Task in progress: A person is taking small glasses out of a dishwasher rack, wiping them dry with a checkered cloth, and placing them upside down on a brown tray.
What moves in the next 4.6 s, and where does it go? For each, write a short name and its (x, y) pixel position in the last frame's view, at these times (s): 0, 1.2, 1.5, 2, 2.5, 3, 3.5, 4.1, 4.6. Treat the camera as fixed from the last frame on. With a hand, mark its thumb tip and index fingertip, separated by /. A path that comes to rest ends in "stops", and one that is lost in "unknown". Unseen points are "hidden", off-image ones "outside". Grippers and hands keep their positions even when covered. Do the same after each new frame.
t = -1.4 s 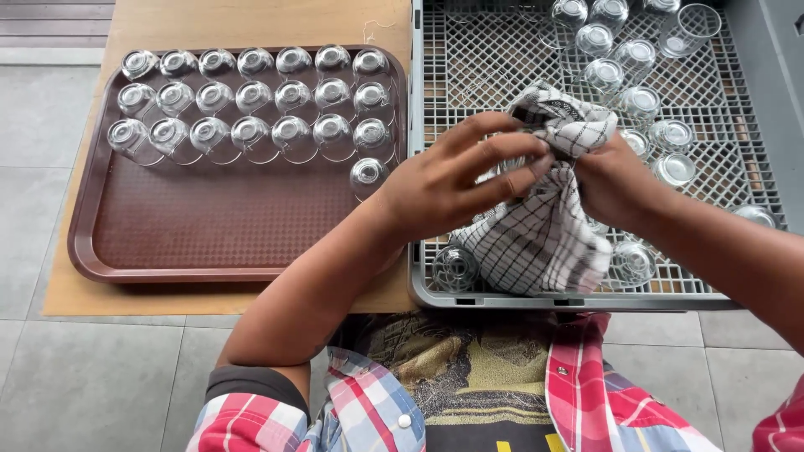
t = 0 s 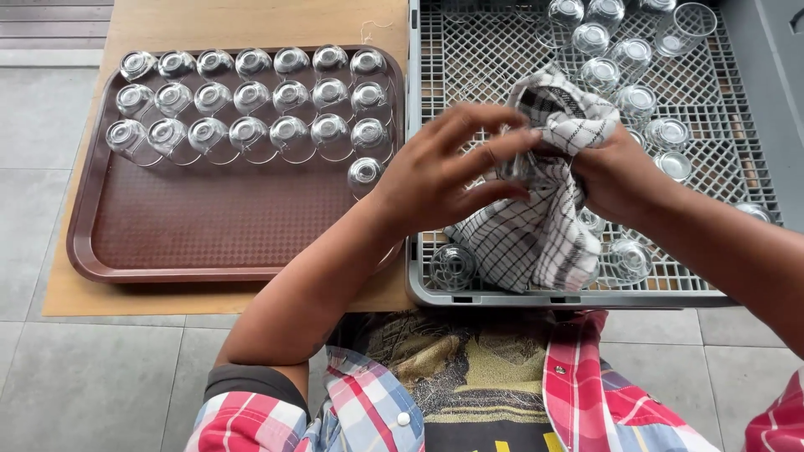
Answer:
checkered cloth: (540, 195) (539, 203) (536, 192) (554, 181) (573, 159) (559, 172) (558, 184) (608, 140) (607, 139)
small clear glass: (521, 163) (520, 165) (514, 154) (520, 153) (488, 109) (311, 178) (331, 173) stops
small clear glass: (451, 266) (451, 266) (451, 266) (451, 266) (451, 266) (451, 266) (451, 266) (466, 275) (481, 205)
left hand: (529, 191)/(532, 137) (514, 159)/(534, 146) (520, 188)/(526, 124) (521, 192)/(535, 123) (498, 153)/(488, 82) (316, 206)/(318, 159) (339, 196)/(341, 140) (449, 267)/(501, 276) (481, 223)/(510, 198)
right hand: (542, 146)/(527, 124) (546, 151)/(527, 140) (541, 139)/(531, 113) (552, 132)/(557, 112) (608, 102)/(629, 106) (587, 131)/(613, 136) (589, 140)/(588, 120) (628, 77)/(660, 90) (644, 77)/(671, 78)

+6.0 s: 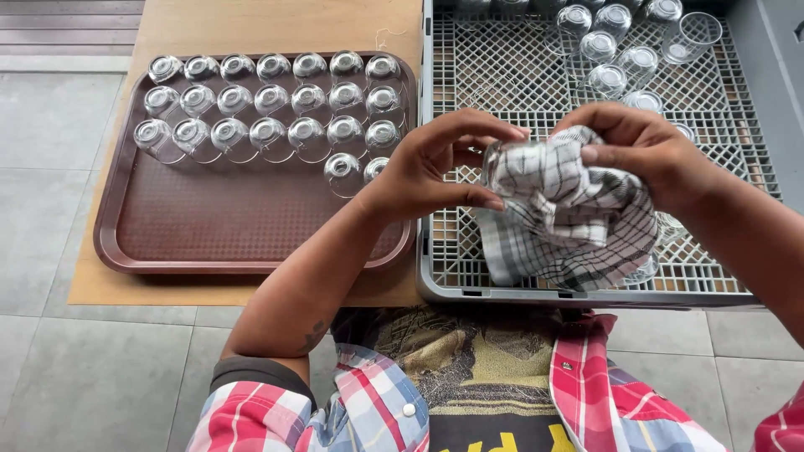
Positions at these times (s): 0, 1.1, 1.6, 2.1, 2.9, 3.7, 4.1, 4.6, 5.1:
checkered cloth: (572, 207) (578, 189) (603, 125) (526, 160) (534, 160) (528, 183) (543, 161) (524, 188) (526, 206)
small clear glass: (509, 169) (520, 173) (476, 118) (487, 177) (507, 164) (514, 185) (514, 167) (511, 183) (530, 198)
left hand: (497, 204)/(512, 134) (510, 210)/(511, 104) (480, 152)/(458, 115) (521, 219)/(518, 157) (508, 197)/(499, 188) (514, 191)/(488, 204) (506, 191)/(489, 171) (515, 212)/(504, 169) (483, 190)/(522, 169)
right hand: (585, 159)/(557, 139) (551, 161)/(565, 136) (652, 75)/(685, 26) (534, 186)/(545, 132) (516, 224)/(521, 104) (521, 232)/(517, 185) (530, 201)/(572, 85) (507, 231)/(494, 150) (539, 244)/(504, 185)

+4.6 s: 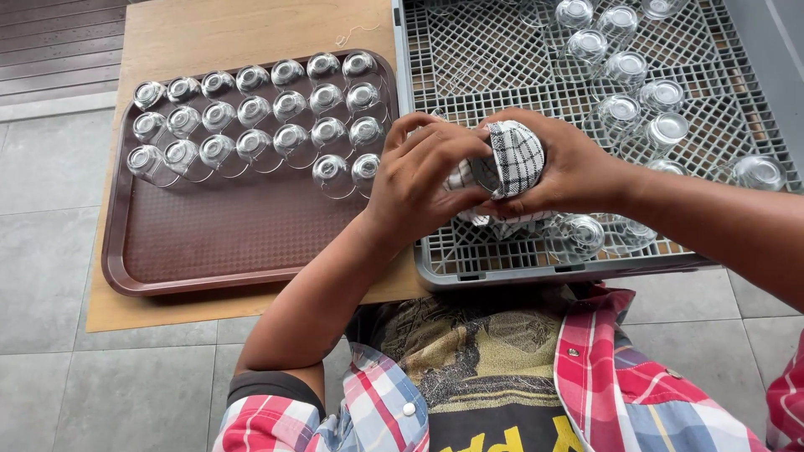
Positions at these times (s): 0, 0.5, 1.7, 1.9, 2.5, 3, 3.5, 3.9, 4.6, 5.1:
checkered cloth: (509, 169) (513, 187) (512, 188) (513, 173) (528, 179) (526, 181) (522, 184) (523, 184) (535, 192) (559, 148)
small clear glass: (492, 166) (513, 178) (506, 173) (498, 159) (511, 169) (513, 166) (519, 174) (501, 158) (514, 159) (491, 132)
left hand: (499, 195)/(482, 153) (464, 176)/(498, 151) (480, 183)/(492, 187) (478, 170)/(493, 165) (490, 193)/(513, 173) (497, 185)/(514, 165) (485, 173)/(531, 176) (495, 185)/(494, 144) (499, 178)/(493, 166) (474, 144)/(472, 141)
right hand: (496, 215)/(474, 135) (530, 224)/(489, 168) (515, 222)/(482, 167) (498, 210)/(480, 140) (517, 216)/(492, 151) (507, 215)/(489, 165) (504, 216)/(473, 149) (522, 172)/(500, 160) (512, 119)/(515, 139) (636, 26)/(566, 24)

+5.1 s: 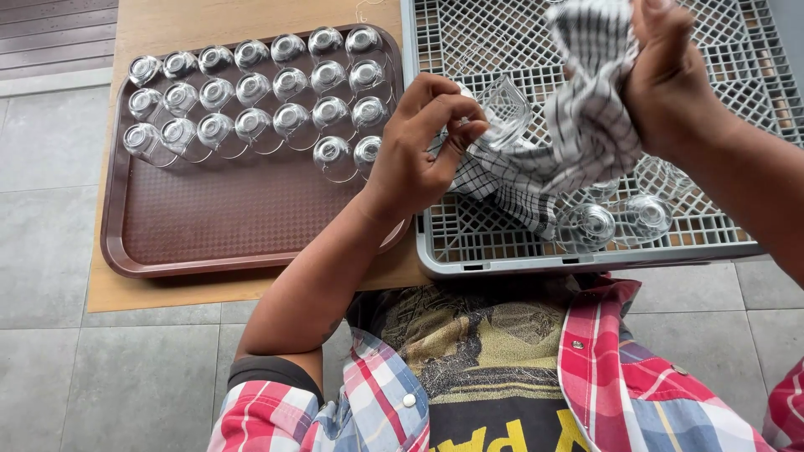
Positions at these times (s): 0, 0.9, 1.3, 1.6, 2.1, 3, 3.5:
checkered cloth: (572, 132) (526, 168) (533, 147) (533, 145) (504, 152) (520, 166) (517, 161)
small clear glass: (500, 113) (499, 120) (484, 90) (495, 112) (510, 158) (526, 148) (526, 175)
left hand: (482, 126)/(480, 122) (481, 167)/(480, 152) (468, 130)/(473, 117) (484, 144)/(484, 131) (506, 199)/(497, 181) (497, 187)/(526, 161) (486, 191)/(525, 205)
right hand: outside (543, 135)/(511, 132) (546, 119)/(517, 67) (548, 109)/(547, 74) (494, 188)/(495, 115) (517, 177)/(520, 114) (532, 223)/(498, 175)

